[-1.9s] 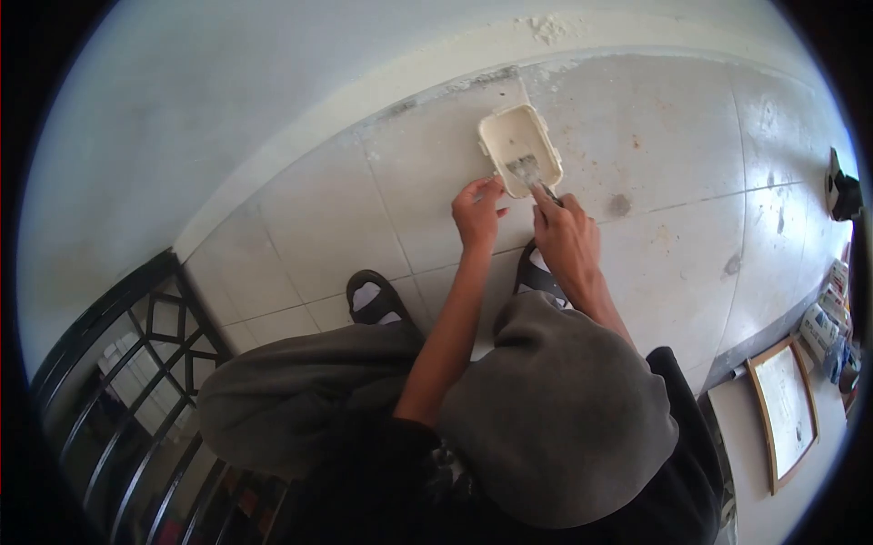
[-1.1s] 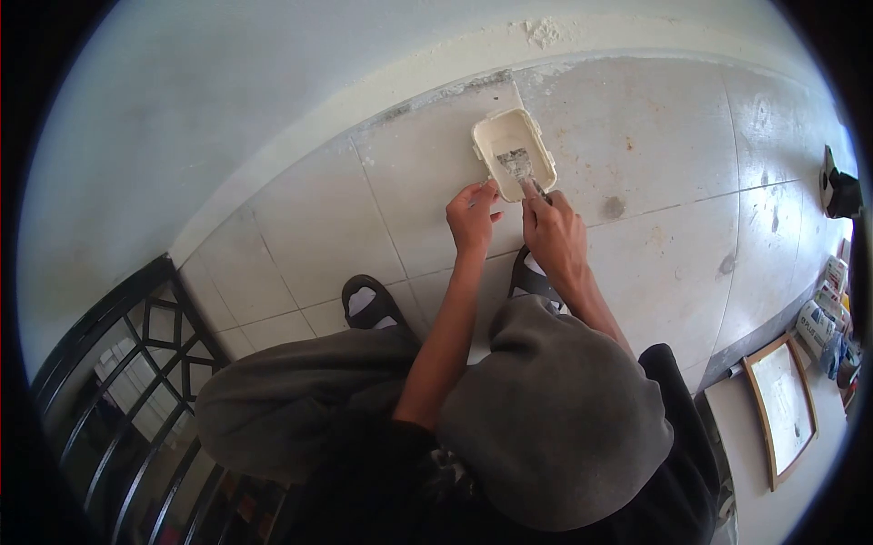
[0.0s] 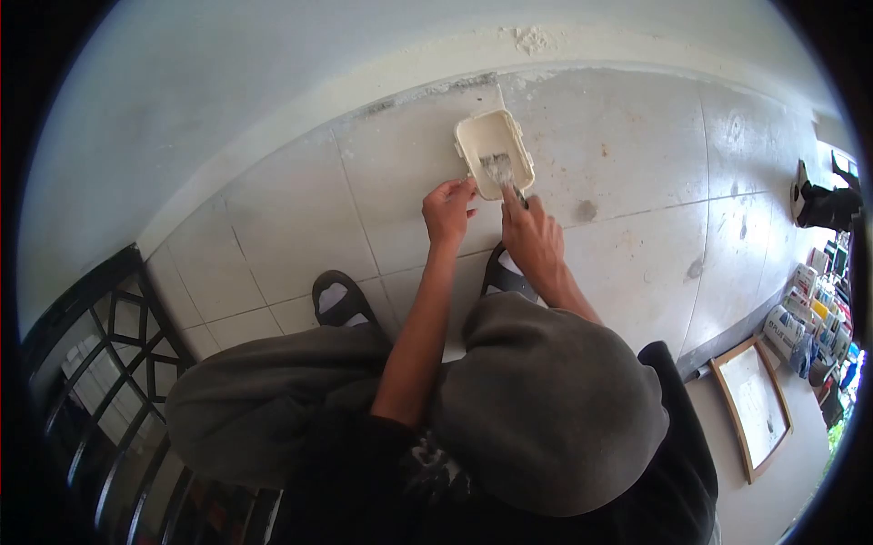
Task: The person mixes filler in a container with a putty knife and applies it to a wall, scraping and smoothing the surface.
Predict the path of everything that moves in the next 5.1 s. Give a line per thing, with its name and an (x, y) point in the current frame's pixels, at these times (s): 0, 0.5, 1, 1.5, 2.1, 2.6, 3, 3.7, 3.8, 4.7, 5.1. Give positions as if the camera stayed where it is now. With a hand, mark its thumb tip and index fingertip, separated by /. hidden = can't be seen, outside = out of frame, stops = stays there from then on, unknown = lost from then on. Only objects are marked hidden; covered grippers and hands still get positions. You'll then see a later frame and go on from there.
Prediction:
right hand: (508, 210)/(508, 185) (517, 188)/(513, 172) (512, 192)/(512, 174) (508, 205)/(508, 185) (513, 208)/(511, 186) (510, 210)/(507, 189) (510, 207)/(509, 186) (515, 200)/(511, 179) (513, 204)/(510, 184) (507, 199)/(505, 176) (508, 198)/(504, 175)

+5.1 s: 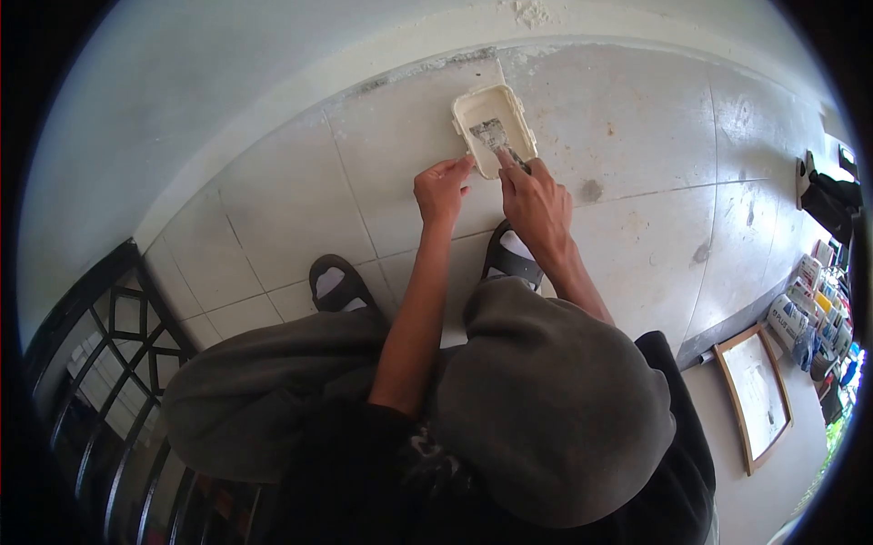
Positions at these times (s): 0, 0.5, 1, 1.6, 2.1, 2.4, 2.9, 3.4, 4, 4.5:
metal putty knife with dark handle: (501, 146) (504, 151) (508, 158) (505, 144) (506, 141) (513, 166) (503, 155) (508, 161) stops
right hand: (508, 177)/(505, 153) (512, 179)/(507, 157) (516, 184)/(512, 163) (512, 172)/(508, 152) (515, 169)/(512, 144) (521, 190)/(517, 164) (510, 182)/(507, 158) (514, 191)/(512, 168) (516, 193)/(511, 173) (518, 188)/(514, 165)

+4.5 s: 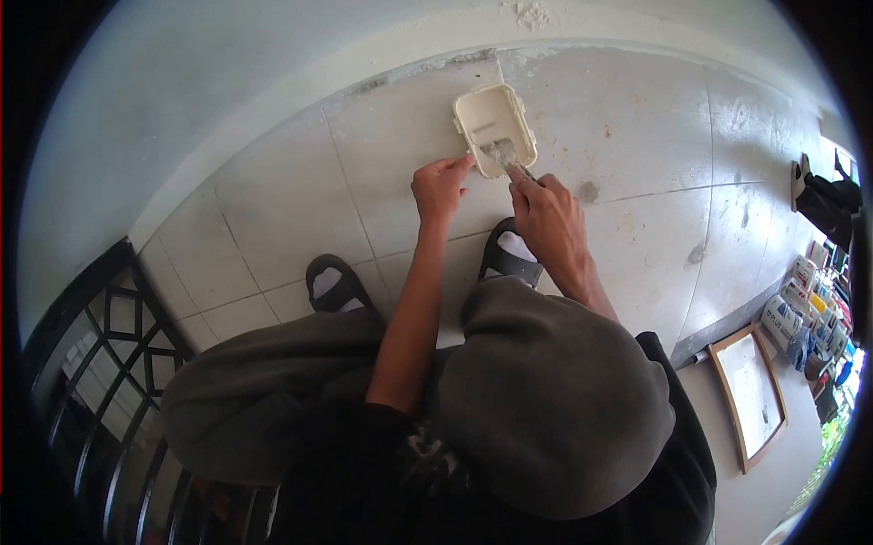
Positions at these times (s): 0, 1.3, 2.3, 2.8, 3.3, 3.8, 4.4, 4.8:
metal putty knife with dark handle: (509, 162) (507, 158) (509, 161) (527, 165) (516, 150) (510, 160) (518, 152) (522, 153)
right hand: (518, 190)/(514, 167) (516, 184)/(513, 166) (514, 185)/(511, 165) (542, 199)/(531, 172) (530, 178)/(523, 155) (517, 190)/(512, 169) (522, 163)/(520, 150) (523, 173)/(522, 150)

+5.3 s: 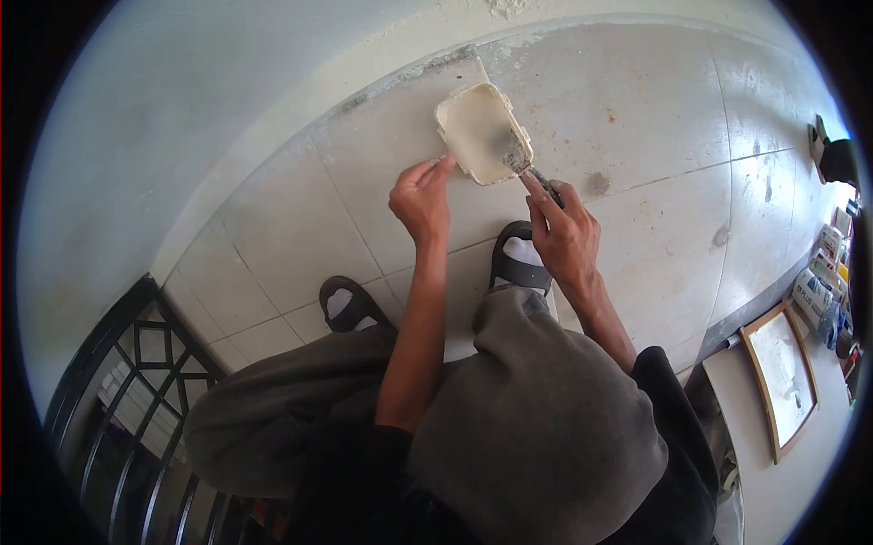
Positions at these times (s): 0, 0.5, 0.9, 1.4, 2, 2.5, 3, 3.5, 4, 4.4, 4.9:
left hand: (450, 159)/(435, 164) (471, 144)/(454, 136) (461, 138)/(449, 137) (469, 141)/(451, 138) (471, 140)/(454, 139) (463, 131)/(451, 131) (444, 38)/(433, 42) (436, 29)/(428, 26) (437, 20)/(426, 21) outside/(432, 0) (522, 27)/(528, 3)
right hand: (537, 202)/(528, 175) (534, 213)/(524, 185) (534, 218)/(525, 189) (534, 218)/(527, 190) (535, 221)/(528, 193) (536, 220)/(530, 192) (535, 219)/(531, 191) (523, 216)/(521, 188) unknown

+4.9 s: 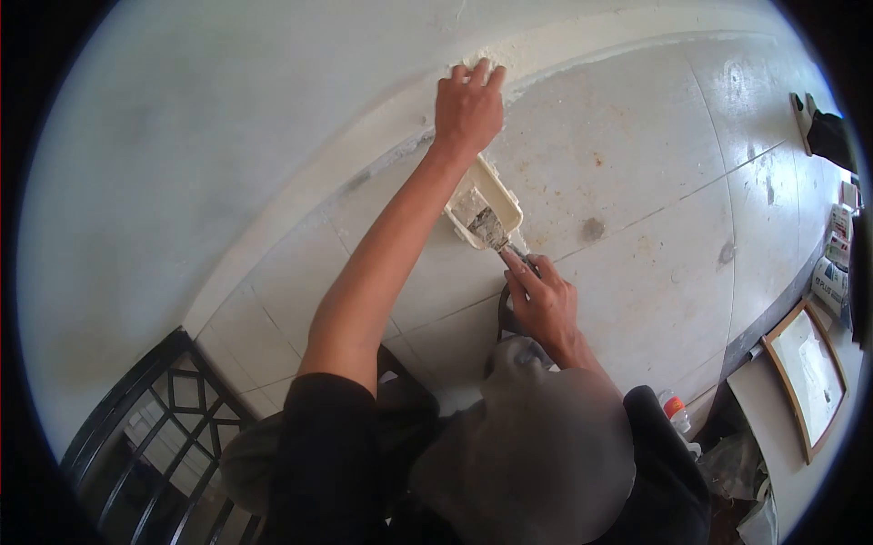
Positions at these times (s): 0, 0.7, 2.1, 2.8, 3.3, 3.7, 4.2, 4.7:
left hand: (495, 93)/(497, 67) (448, 122)/(434, 108) (489, 65)/(481, 60) (503, 73)/(485, 67) (500, 77)/(476, 69) (501, 86)/(481, 68) (496, 88)/(480, 66) (496, 95)/(472, 71)

